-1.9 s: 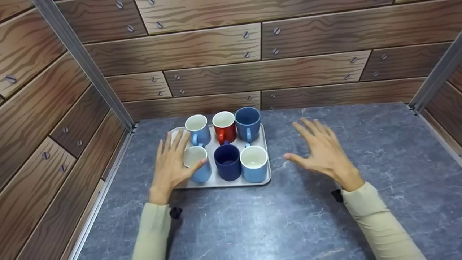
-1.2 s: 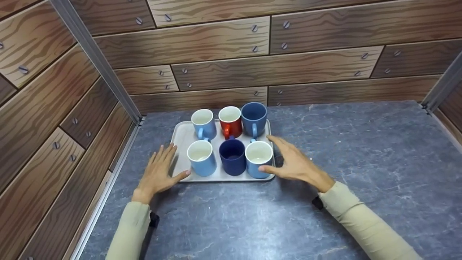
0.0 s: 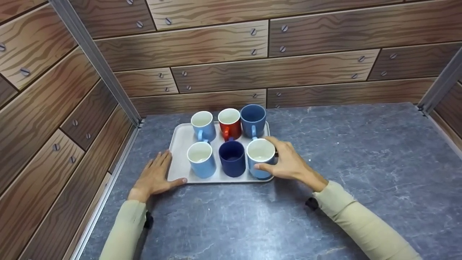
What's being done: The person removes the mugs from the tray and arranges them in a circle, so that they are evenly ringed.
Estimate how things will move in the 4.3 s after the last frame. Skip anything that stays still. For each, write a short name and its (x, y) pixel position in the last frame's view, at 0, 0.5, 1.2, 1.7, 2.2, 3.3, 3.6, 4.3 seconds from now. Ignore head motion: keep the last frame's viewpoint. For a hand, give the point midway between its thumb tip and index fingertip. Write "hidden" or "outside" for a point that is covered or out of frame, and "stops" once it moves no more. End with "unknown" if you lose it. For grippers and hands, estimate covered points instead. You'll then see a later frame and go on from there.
light blue mug with white interior: (261, 157) (280, 139) (314, 121) (328, 125) (334, 128) stops
right hand: (263, 155) (282, 139) (317, 119) (331, 121) (337, 124) (331, 116) (307, 122) (252, 147)

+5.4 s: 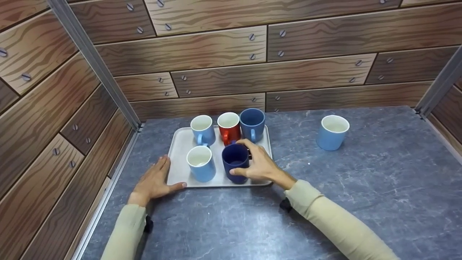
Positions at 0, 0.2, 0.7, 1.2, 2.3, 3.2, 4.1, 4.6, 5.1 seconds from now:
navy blue mug: (236, 162) (242, 161) (270, 164) (302, 168) (367, 151) (362, 138) stops
right hand: (240, 161) (246, 160) (272, 162) (303, 165) (370, 147) (364, 135) (364, 136) (355, 125) (292, 131)

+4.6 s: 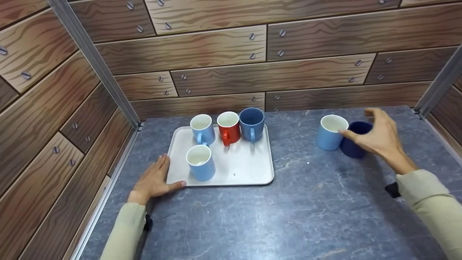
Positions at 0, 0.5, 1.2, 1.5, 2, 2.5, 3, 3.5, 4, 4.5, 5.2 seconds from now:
light blue mug with white interior: (201, 162) (201, 162) (201, 162) (201, 162) (200, 162) (204, 164) (226, 163) (252, 163) (285, 162) (324, 158) (367, 163)
right hand: (355, 125) (292, 131) (223, 154) (210, 161) (206, 162) (210, 163) (232, 163) (256, 162) (289, 162) (327, 159) (371, 162)

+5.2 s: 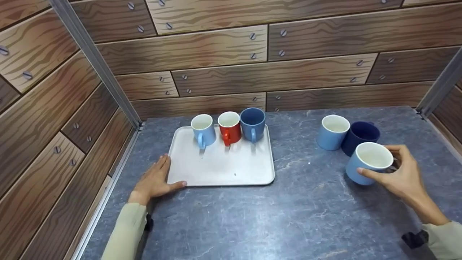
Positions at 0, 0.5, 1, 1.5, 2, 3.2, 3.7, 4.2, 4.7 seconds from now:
slate blue mug: (253, 124) (253, 124) (253, 124) (253, 124) (253, 124) (253, 124) (253, 123) (253, 124) (265, 123)
right hand: (372, 162) (376, 161) (377, 159) (382, 156) (347, 140) (260, 139) (258, 138) (266, 136) (279, 137)

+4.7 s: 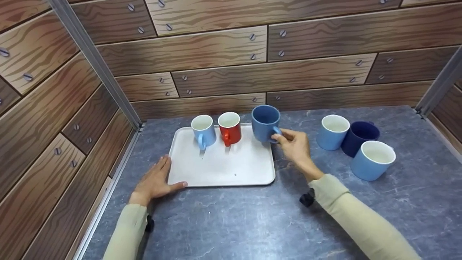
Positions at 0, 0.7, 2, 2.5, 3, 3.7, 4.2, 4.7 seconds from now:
slate blue mug: (266, 123) (299, 131) (316, 141) stops
right hand: (280, 137) (315, 146) (333, 154) (336, 153) (330, 142) (251, 141) (234, 143) (230, 142)

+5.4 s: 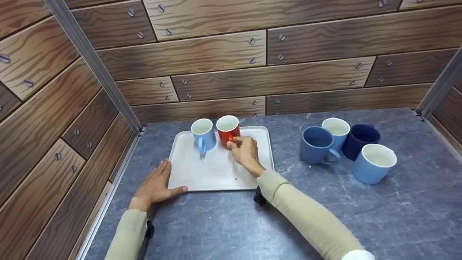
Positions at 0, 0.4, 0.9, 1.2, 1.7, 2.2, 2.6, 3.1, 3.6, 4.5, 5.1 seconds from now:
red mug with white interior: (228, 131) (233, 132) (248, 138) (258, 146) (282, 155) (304, 164) (318, 170) stops
right hand: (236, 144) (243, 145) (260, 153) (271, 162) (297, 172) (324, 180) (339, 184) (343, 178) (345, 170) (308, 148) (253, 139)

